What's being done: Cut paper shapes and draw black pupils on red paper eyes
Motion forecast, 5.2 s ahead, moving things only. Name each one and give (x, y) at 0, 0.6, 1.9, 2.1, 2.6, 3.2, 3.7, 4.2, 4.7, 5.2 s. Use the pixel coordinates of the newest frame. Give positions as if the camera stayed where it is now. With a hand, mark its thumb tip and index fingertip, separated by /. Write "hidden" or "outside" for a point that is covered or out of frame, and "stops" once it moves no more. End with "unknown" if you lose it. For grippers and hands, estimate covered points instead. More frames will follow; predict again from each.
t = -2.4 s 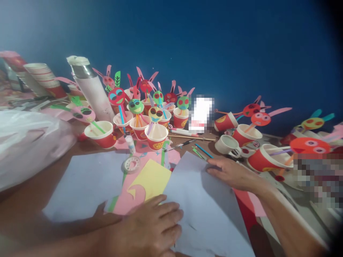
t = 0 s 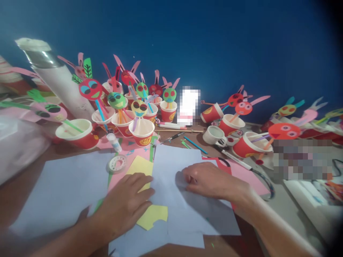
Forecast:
pale blue paper sheet: (192, 187) (187, 180) stops
small roll of clear tape: (117, 164) (117, 164) (115, 164) (114, 164) (161, 192) (160, 192) (161, 192) (162, 193) (156, 193) (160, 193)
left hand: (148, 196)/(155, 194) (147, 197)/(155, 195) (119, 170)/(116, 156) (117, 171)/(116, 155) (153, 199)/(167, 178) (154, 201)/(166, 177) (133, 181)/(148, 179) (132, 180)/(146, 180) (137, 187)/(153, 185) (150, 207)/(161, 201)
right hand: (190, 184)/(191, 185) (169, 200)/(167, 199) (174, 197)/(172, 200) (174, 197)/(172, 200) (175, 187)/(162, 173) (172, 202)/(161, 180) (169, 199)/(161, 183) stops

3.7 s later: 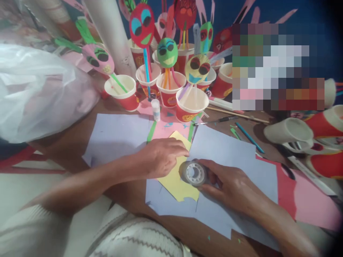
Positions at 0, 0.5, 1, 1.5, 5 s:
pen with black grip: (221, 120) (221, 120) (221, 120) (221, 120) (224, 193)
left hand: (173, 156)/(188, 158) (172, 154)/(185, 159) (178, 164)/(195, 168) (186, 184)/(196, 183) unknown
right hand: (203, 182)/(197, 164) (204, 184)/(197, 166) (203, 184)/(197, 167) (205, 184)/(197, 164) (205, 196)/(202, 195)

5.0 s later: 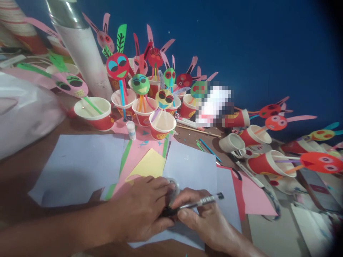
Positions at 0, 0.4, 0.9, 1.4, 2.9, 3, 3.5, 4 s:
pen with black grip: (193, 204) (201, 204) (199, 201) (195, 215) (219, 168) (233, 174) (209, 176) (198, 171)
pen cap with black clip: hidden hidden hidden (164, 206) (137, 159) (134, 160) stops
right hand: (177, 211)/(174, 211) (188, 206)/(181, 204) (184, 205)/(178, 206) (196, 220)/(193, 207) (228, 191)/(214, 177) (234, 187)/(220, 176) (209, 180)/(205, 169) (199, 172)/(187, 174)

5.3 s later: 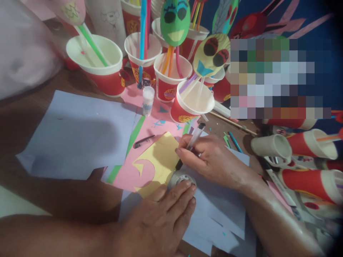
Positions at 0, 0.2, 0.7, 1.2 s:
pen with black grip: (189, 146) (194, 148) (223, 160) (236, 192)
left hand: (190, 252)/(193, 200) (190, 255)/(194, 202) (190, 253)/(194, 204) (177, 224)/(200, 197)
right hand: (181, 150)/(189, 163) (186, 148)/(192, 161) (207, 159)/(209, 172) (220, 184)/(217, 188)

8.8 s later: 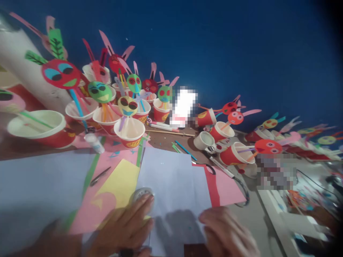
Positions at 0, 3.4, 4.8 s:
small roll of clear tape: (143, 198) (142, 201) (142, 206)
pen with black grip: hidden (152, 213) (154, 195)
left hand: (143, 226)/(149, 221) (153, 253)/(155, 227) (133, 210)/(141, 205)
right hand: (207, 232)/(200, 224) (160, 238)/(147, 231) (147, 212)/(146, 201)

